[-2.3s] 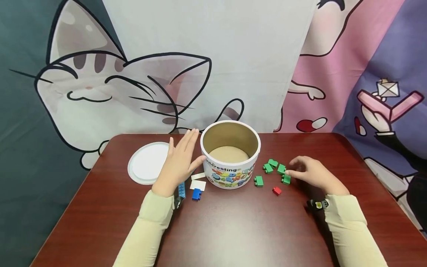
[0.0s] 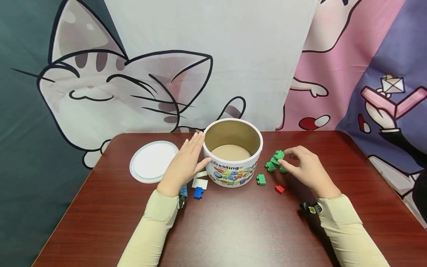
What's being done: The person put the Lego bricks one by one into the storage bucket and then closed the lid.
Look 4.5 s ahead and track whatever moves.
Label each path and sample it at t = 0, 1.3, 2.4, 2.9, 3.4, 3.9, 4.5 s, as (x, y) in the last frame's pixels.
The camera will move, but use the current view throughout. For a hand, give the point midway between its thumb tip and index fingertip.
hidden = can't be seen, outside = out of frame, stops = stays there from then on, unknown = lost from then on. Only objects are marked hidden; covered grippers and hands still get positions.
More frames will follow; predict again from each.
green Lego brick: (280, 155) (246, 129) (243, 155) stops
right hand: (283, 159) (248, 134) (230, 128) (251, 127) (274, 141) (281, 158) (283, 167)

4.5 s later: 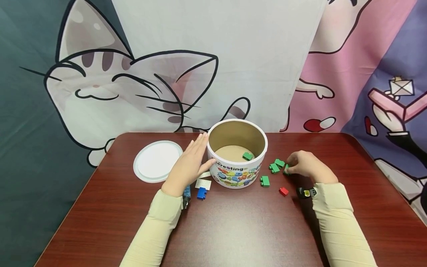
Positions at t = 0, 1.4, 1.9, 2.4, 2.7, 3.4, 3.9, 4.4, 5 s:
green Lego brick: (287, 169) (286, 154) (282, 139) (280, 136) (278, 134) (254, 132) (235, 128) (231, 132) (241, 156)
right hand: (287, 169) (287, 154) (283, 140) (281, 136) (279, 135) (255, 133) (234, 128) (230, 133) (240, 124)

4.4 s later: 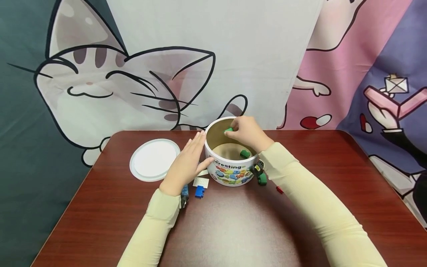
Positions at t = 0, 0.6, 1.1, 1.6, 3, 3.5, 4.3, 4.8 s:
green Lego brick: (229, 131) (239, 154) stops
green Lego brick: (277, 160) (277, 160) (277, 160) (277, 160) (275, 159) (275, 153) (277, 137) (268, 131)
right hand: (228, 131) (238, 123) (272, 127) (278, 140) (275, 159) (277, 153) (278, 137) (270, 131)

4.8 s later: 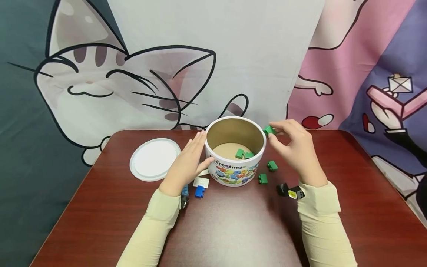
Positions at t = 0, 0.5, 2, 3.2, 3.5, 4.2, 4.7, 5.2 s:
green Lego brick: (269, 131) (246, 125) (236, 146) stops
red Lego brick: (281, 189) (281, 189) (281, 189) (281, 189) (280, 188) (279, 185) (279, 172) (276, 155)
right hand: (272, 130) (247, 124) (256, 123) (279, 182) (281, 190) (281, 187) (280, 174) (278, 157)

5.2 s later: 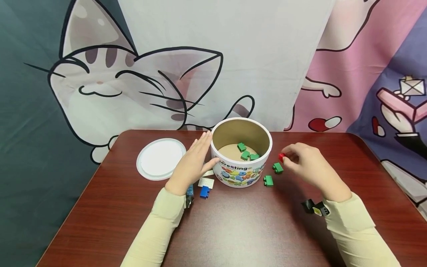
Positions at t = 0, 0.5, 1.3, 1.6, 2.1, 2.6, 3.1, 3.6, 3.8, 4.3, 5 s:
red Lego brick: (282, 156) (278, 140) (256, 129) (249, 131) (249, 150) stops
green Lego brick: (278, 168) (278, 168) (278, 168) (278, 168) (278, 168) (278, 168) (278, 168) (278, 168) (276, 167) (276, 167) (277, 156)
right hand: (283, 159) (280, 142) (257, 131) (251, 132) (253, 130) (272, 129) (282, 142) (279, 163) (277, 168) (277, 169) (278, 158)

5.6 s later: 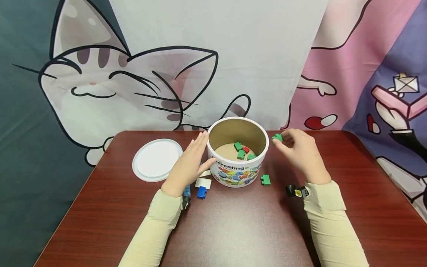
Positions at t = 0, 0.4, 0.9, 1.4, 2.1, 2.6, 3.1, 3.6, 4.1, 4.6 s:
green Lego brick: (278, 139) (273, 136) (252, 141) (233, 138) (228, 149) stops
right hand: (278, 141) (274, 138) (253, 145) (232, 141) (234, 132) (263, 131) (272, 148) (266, 174) (271, 181) (269, 181)

